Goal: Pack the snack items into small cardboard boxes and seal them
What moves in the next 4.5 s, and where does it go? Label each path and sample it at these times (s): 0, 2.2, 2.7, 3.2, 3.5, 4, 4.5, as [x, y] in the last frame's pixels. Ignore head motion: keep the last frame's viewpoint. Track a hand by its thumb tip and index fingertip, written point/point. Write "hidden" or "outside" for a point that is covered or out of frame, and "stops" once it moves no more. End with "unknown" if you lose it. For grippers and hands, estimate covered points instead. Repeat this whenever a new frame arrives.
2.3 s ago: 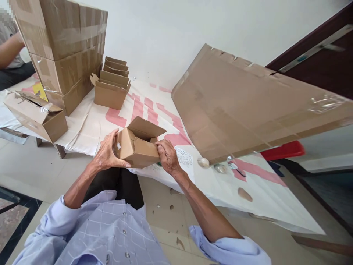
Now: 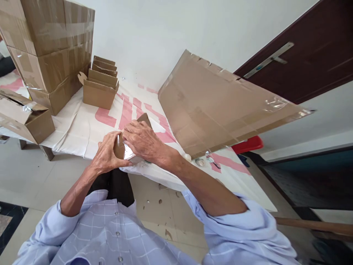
small open cardboard box: [130, 143] hidden hidden [108, 135] [112, 136] [113, 140] [117, 142]
right hand: [126, 137]/[125, 142] [182, 158]/[179, 158] [181, 157]/[177, 156] [179, 157]/[177, 157] [185, 157]/[180, 154] unknown

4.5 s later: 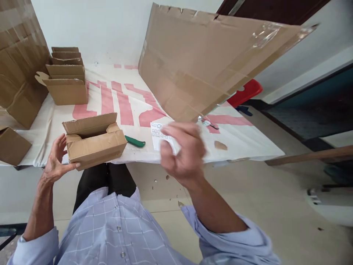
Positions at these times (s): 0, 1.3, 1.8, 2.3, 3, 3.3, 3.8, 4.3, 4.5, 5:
small open cardboard box: [95, 142] [96, 148] [96, 144] [99, 144] [98, 146] [97, 146] [94, 149] [94, 151] [95, 154] [96, 141]
green snack canister: hidden [93, 147] [93, 147] [93, 147] [93, 147] [90, 148] [87, 150] [83, 145] [81, 142] [84, 135]
left hand: [80, 165]/[66, 133] [74, 160]/[82, 160] [88, 166]/[81, 135] [88, 167]/[89, 135] [89, 168]/[91, 134] [89, 168]/[91, 134] [87, 171]/[83, 128] [85, 166]/[75, 125] [85, 162]/[75, 122] [93, 146]/[78, 110]
right hand: [152, 141]/[147, 130] [135, 142]/[134, 140] [104, 144]/[109, 149] [121, 138]/[120, 141] [112, 144]/[104, 138] [109, 144]/[101, 141] [107, 146]/[97, 142] [107, 147]/[93, 131] [107, 141]/[94, 121] [104, 131]/[96, 113]

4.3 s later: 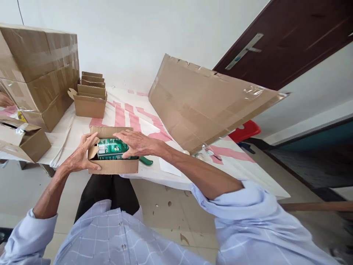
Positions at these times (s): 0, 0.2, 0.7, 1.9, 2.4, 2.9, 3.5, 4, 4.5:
small open cardboard box: [113, 157] [114, 160] [117, 149] stops
green snack canister: [115, 148] [119, 145] [122, 140] [118, 106] [118, 115] [121, 102] [133, 79] [106, 82] [88, 119]
left hand: [102, 169]/[99, 133] [103, 166]/[99, 130] [112, 153]/[104, 121] unknown
right hand: [122, 156]/[112, 140] [125, 151]/[116, 132] [126, 141]/[119, 126] [133, 96]/[118, 104] [129, 108]/[119, 115] [140, 97]/[124, 99] [163, 80]/[145, 66] [139, 112]/[133, 97] [128, 137]/[130, 144]

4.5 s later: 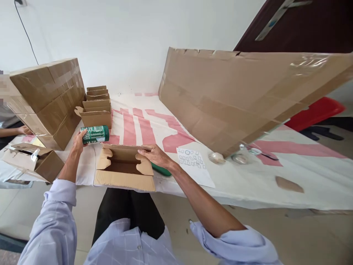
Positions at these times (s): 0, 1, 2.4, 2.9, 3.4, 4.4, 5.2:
small open cardboard box: [125, 168] [115, 150] [94, 136] [93, 130] [97, 120] [100, 115] [100, 115]
left hand: [87, 128]/[86, 130] [83, 139]/[80, 138] [104, 149]/[101, 154] [101, 142]/[98, 148] [103, 131]/[100, 137] [113, 132]/[110, 132] [133, 187]/[133, 180]
right hand: [136, 150]/[141, 157] [126, 138]/[137, 143] [124, 146]/[124, 141] [135, 170]/[132, 167] [136, 172]/[134, 168] [136, 171]/[133, 169] [136, 175]/[134, 174]

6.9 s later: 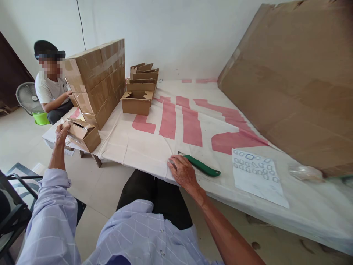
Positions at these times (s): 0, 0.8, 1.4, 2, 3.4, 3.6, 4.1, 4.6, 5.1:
small cardboard box with torn flap edges: [83, 135] [136, 147] [149, 145] [154, 150] [157, 156] [161, 157] [177, 158] [180, 156] [175, 150]
left hand: [70, 124]/[66, 123] [123, 149]/[117, 132] [141, 152]/[131, 134] [140, 153]/[137, 136] [147, 168]/[139, 141] [148, 170]/[140, 142] [168, 179]/[162, 136] [168, 180]/[161, 135] [162, 171]/[159, 139]
right hand: [168, 163]/[167, 162] [168, 158]/[165, 158] [179, 157]/[174, 156] [196, 160]/[197, 159] [171, 146]/[169, 140] [177, 147]/[174, 142] [201, 151]/[199, 145] [206, 153]/[203, 146] [230, 145]/[224, 137]

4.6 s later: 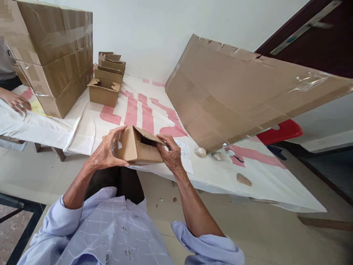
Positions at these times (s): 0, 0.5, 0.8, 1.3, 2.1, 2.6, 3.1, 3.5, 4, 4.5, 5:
small cardboard box with torn flap edges: [139, 146] [136, 141] [137, 141] [133, 144] [133, 145] [123, 138] stops
small white sticker label: [120, 145] [120, 145] [120, 145] [120, 145] [131, 140] [153, 133] [159, 154] [164, 162] [163, 163] [158, 164] [159, 166]
left hand: [131, 168]/[126, 127] [126, 161]/[124, 131] [130, 162]/[130, 130] [132, 161]/[132, 129] [132, 161]/[133, 129] [109, 149]/[105, 125] [146, 161]/[141, 159] [161, 167]/[156, 167] [161, 169]/[156, 170] [158, 168]/[152, 170] [156, 169]/[150, 171]
right hand: [157, 142]/[155, 137] [172, 136]/[168, 130] [147, 131]/[141, 130] [133, 134]/[132, 134] [132, 134]/[131, 139] [155, 131]/[154, 137] [156, 151]/[156, 157] [160, 160]/[159, 165] [158, 160]/[158, 164] [154, 167]/[152, 167] [159, 164]/[156, 170]

